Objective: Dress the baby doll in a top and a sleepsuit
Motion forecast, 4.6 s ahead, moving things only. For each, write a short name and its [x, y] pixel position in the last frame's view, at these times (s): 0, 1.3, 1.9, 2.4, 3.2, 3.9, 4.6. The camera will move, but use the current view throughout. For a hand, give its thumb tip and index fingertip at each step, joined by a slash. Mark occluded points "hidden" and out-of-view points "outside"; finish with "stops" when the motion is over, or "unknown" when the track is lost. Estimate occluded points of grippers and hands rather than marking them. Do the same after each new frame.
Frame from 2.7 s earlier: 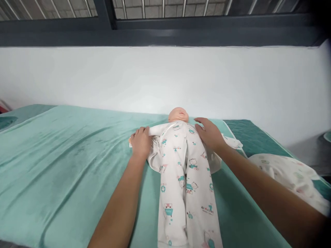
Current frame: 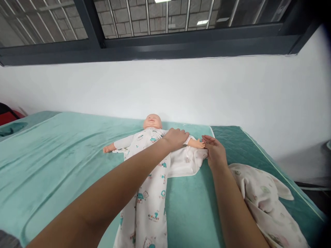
baby doll: [148, 140] [155, 144] stops
white pants with teal print: [147, 200] [144, 188] [145, 194] [146, 195] [145, 203] [148, 211] [149, 208]
left hand: [186, 145]/[185, 137] [143, 148]/[148, 140] [145, 156]/[147, 153] [146, 145]/[144, 152] [145, 151]/[135, 163] [129, 168]/[133, 171] [133, 178]/[137, 166]
right hand: [203, 142]/[205, 137] [158, 157]/[154, 142] [156, 158]/[151, 149] [155, 158]/[153, 152] [160, 162]/[161, 164] [161, 165]/[167, 171] [162, 177]/[167, 173]

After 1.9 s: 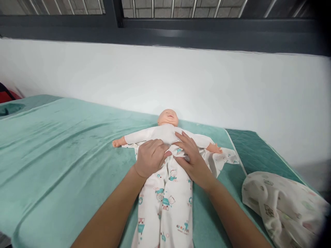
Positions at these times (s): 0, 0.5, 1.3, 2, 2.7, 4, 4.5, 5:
white pants with teal print: [165, 196] [167, 198] [165, 208] [166, 228] [166, 224] [166, 217] [162, 241] outside
left hand: [169, 152]/[169, 149] [167, 140]/[163, 148] [169, 147]/[156, 160] [146, 164]/[149, 168] [148, 176]/[155, 162] [141, 186]/[147, 179] [137, 221]/[145, 205] outside/[153, 216]
right hand: [177, 156]/[172, 145] [176, 156]/[175, 148] [181, 160]/[184, 163] [182, 165]/[188, 171] [182, 178]/[187, 174] [183, 201]/[185, 189] outside/[184, 193] outside/[182, 217]

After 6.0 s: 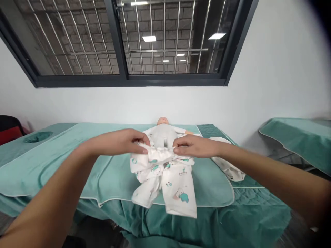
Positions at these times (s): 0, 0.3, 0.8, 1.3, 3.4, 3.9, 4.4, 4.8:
baby doll: [163, 134] [163, 134] [163, 134] hidden [123, 131] [121, 133] stops
white pants with teal print: [165, 176] [162, 156] [171, 176] [162, 148] [142, 159] [142, 159] [156, 160] [166, 147]
white top with teal print: [182, 136] [182, 136] [182, 136] [182, 136] [182, 136] [182, 136] [168, 140] [179, 141]
left hand: [148, 154]/[152, 150] [161, 120]/[157, 124] [149, 138]/[142, 140] [156, 118]/[154, 107] [117, 130]/[121, 135] [116, 134]/[113, 131] [152, 152]/[154, 151] [159, 135]/[162, 130]
right hand: [175, 152]/[181, 155] [175, 149]/[184, 143] [191, 150]/[202, 148] [156, 120]/[161, 119] unknown

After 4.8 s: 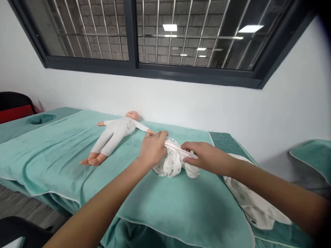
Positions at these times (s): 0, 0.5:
white pants with teal print: [169, 162] [174, 178]
white top with teal print: [188, 162] [155, 160]
left hand: [161, 144]/[167, 137] [168, 193]/[168, 165]
right hand: [185, 158]/[182, 154] [169, 163]/[159, 160]

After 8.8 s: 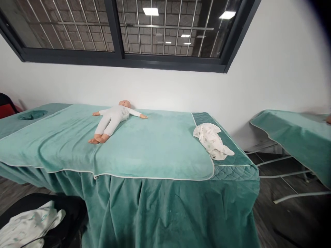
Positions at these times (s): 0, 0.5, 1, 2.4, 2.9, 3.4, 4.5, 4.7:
cream printed baby top: [205, 132] [205, 132] [193, 125] [163, 138] [156, 138] [164, 139] [169, 140] [169, 140]
cream printed sleepsuit: [218, 148] [218, 148] [204, 138] [175, 140] [176, 134] [212, 130] [204, 136] [210, 131]

